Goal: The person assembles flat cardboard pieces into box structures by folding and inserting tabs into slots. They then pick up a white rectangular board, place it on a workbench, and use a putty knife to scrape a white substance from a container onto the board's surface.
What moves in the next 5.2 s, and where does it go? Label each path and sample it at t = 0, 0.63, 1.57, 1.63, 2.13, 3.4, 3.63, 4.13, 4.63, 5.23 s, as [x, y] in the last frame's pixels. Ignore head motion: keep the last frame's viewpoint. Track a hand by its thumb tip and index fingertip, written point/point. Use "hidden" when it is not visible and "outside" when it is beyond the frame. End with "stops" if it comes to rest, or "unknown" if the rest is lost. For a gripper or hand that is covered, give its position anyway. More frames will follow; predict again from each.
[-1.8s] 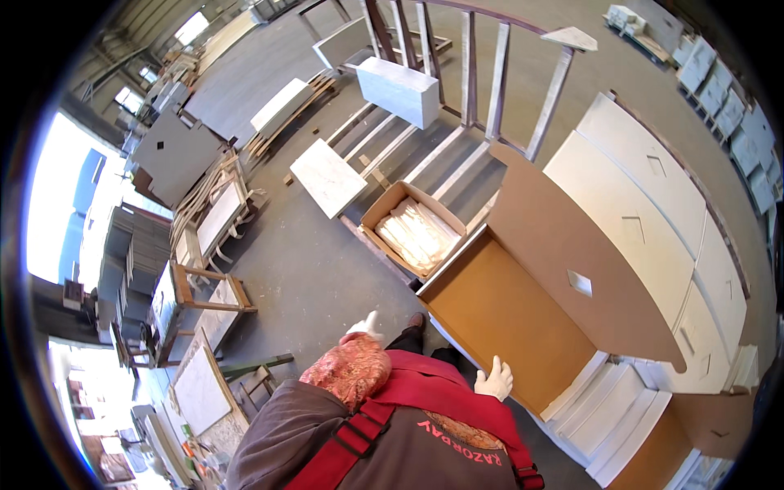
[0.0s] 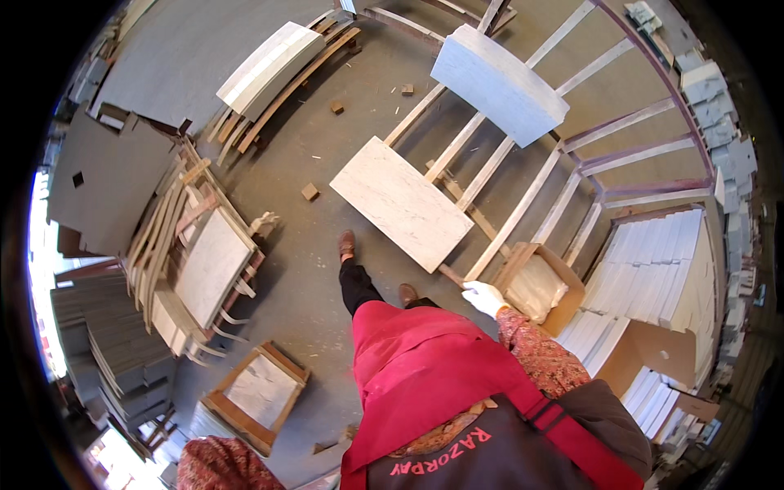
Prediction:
white rectangular marble slab: [401, 203] [401, 203] [397, 209] [393, 206] [380, 211] [370, 296] [366, 354] [322, 465] [366, 489] outside
right hand: [464, 293]/[467, 285] [421, 276]/[424, 280] [437, 264]/[449, 268] [434, 262]/[446, 267] [420, 266]/[415, 273] [362, 439]/[369, 423] [301, 446]/[312, 434] [267, 474]/[278, 461] outside outside

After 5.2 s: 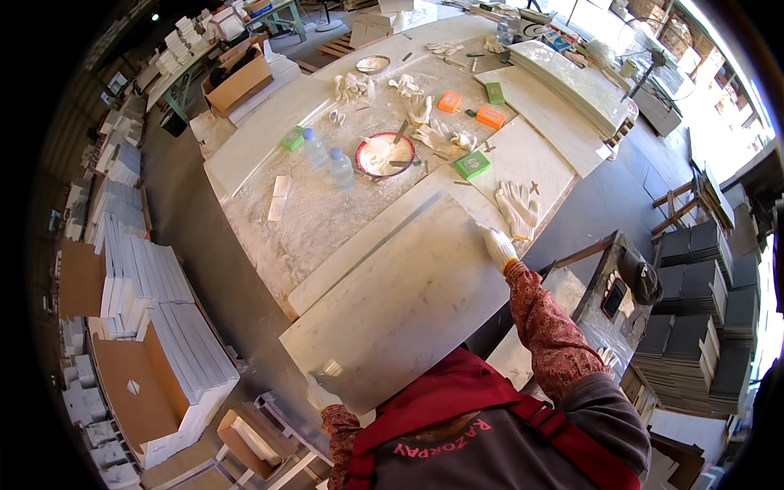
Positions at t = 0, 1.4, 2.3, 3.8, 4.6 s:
white rectangular marble slab: [398, 300] [373, 324] [365, 327] [364, 336] [393, 292]
left hand: [306, 374]/[315, 373] [314, 373]/[330, 374] [315, 371]/[331, 377] [313, 363]/[323, 379] [294, 386]/[292, 384]
right hand: [478, 232]/[478, 230] [400, 222]/[405, 197] [368, 395]/[354, 374] [430, 273]/[429, 249] [490, 250]/[485, 238]

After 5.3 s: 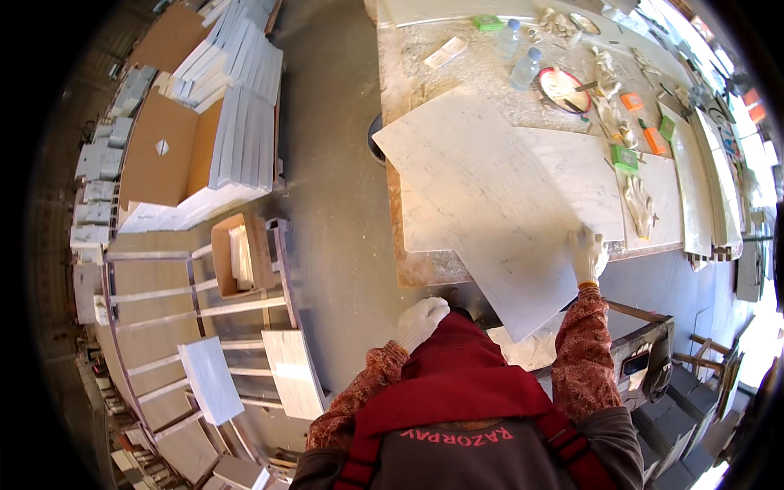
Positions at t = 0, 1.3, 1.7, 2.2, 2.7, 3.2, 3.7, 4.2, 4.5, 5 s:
white rectangular marble slab: [496, 208] [492, 204] [486, 207] [479, 212] [496, 209] [511, 208] [561, 188] stops
red-rimmed bowl of white filler: [564, 91] [564, 91] [564, 91] [564, 91] [564, 91] [564, 91] [564, 91] [557, 98] [562, 111] [569, 101]
left hand: [445, 308]/[443, 304] [361, 210]/[339, 199] [362, 218]/[344, 229] [389, 296]/[385, 312] [392, 295]/[376, 306] [407, 318]/[394, 325] [553, 134]/[527, 118] [551, 127]/[542, 136] stops
right hand: [573, 234]/[585, 228] [563, 240]/[583, 226] [558, 229]/[571, 201] [554, 187]/[553, 156] [571, 152]/[574, 145] [576, 138]/[575, 148] [584, 137]/[584, 152] [577, 112]/[577, 107] [582, 122]/[579, 117] [581, 128]/[586, 126]

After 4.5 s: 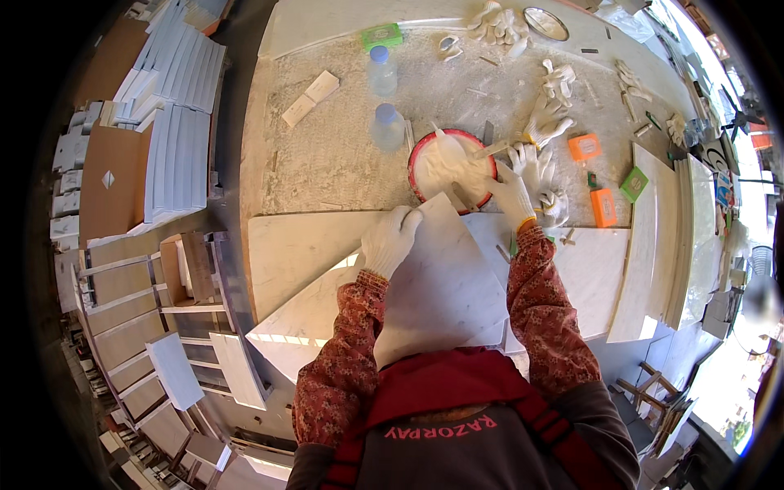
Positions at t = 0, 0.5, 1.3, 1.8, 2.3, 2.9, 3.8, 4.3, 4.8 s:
small white scoop: [446, 145] [446, 145] [446, 145] [446, 145] [446, 145] [438, 147] [441, 193] stops
right hand: [488, 179]/[490, 167] [475, 197]/[484, 194] [480, 190]/[477, 187] [484, 205]/[481, 199] [477, 199]/[475, 193] [448, 159]/[460, 148] [469, 215]/[470, 198] stops

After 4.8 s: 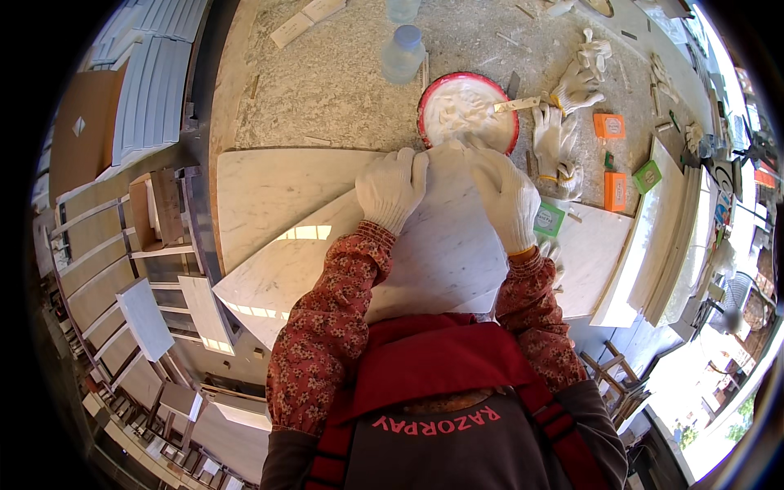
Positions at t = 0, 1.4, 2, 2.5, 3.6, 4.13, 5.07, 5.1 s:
white rectangular marble slab: [404, 251] [389, 274] [325, 332] [317, 347] [312, 352] [311, 349] [328, 359] [329, 359]
flat metal putty blade: hidden [468, 133] [461, 143] [294, 322] [283, 343] [282, 322] [475, 131] [477, 131]
small white scoop: [458, 146] [457, 86] stops
left hand: [421, 155]/[410, 165] [376, 194]/[344, 210] [285, 291]/[275, 291] [287, 313]/[274, 302] [276, 319]/[268, 313] [277, 316]/[269, 312] [261, 327]/[260, 327] [261, 327]/[259, 328]
right hand: [479, 172]/[485, 152] [491, 137]/[488, 134] [490, 153]/[484, 148] [336, 331]/[324, 319] [321, 357]/[311, 349] [319, 337]/[311, 322] [490, 132]/[493, 124] [490, 132]/[492, 124]

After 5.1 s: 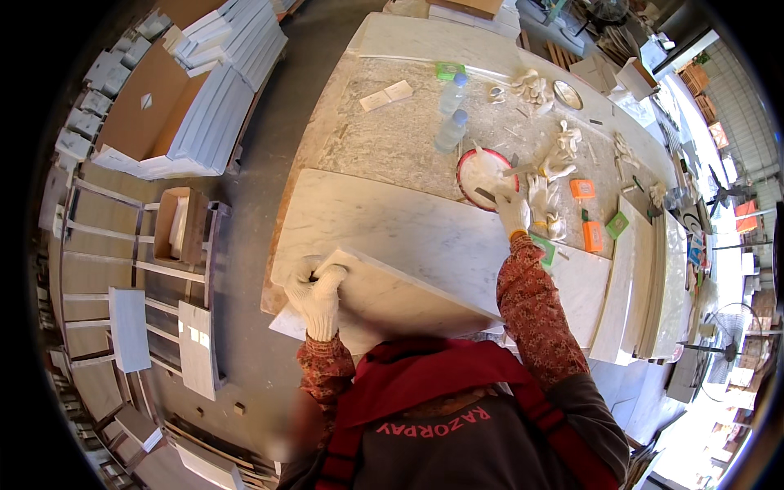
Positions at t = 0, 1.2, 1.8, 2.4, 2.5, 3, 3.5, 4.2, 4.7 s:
white rectangular marble slab: [386, 309] [371, 308] [372, 308] [371, 310] [369, 310] [388, 306] [366, 315] [369, 306] [366, 313]
flat metal putty blade: [488, 195] [384, 239] [381, 233] [386, 249] [403, 243] [496, 197] hidden hidden hidden
small white scoop: [480, 156] [480, 156] [480, 156] [480, 156] [480, 156] [480, 156] hidden hidden [387, 226]
left hand: [336, 265]/[330, 272] [357, 269]/[339, 268] [356, 269]/[339, 267] [353, 270]/[337, 273] [352, 271]/[337, 274] [343, 269]/[333, 275] [359, 252]/[340, 260] [354, 255]/[341, 261] [354, 259]/[340, 265]
right hand: [497, 193]/[498, 190] [417, 237]/[412, 226] [411, 227]/[403, 224] [411, 237]/[404, 238] [429, 233]/[420, 235] [502, 198]/[505, 196] [481, 164]/[485, 147] [444, 188]/[435, 176] [407, 218]/[398, 203]

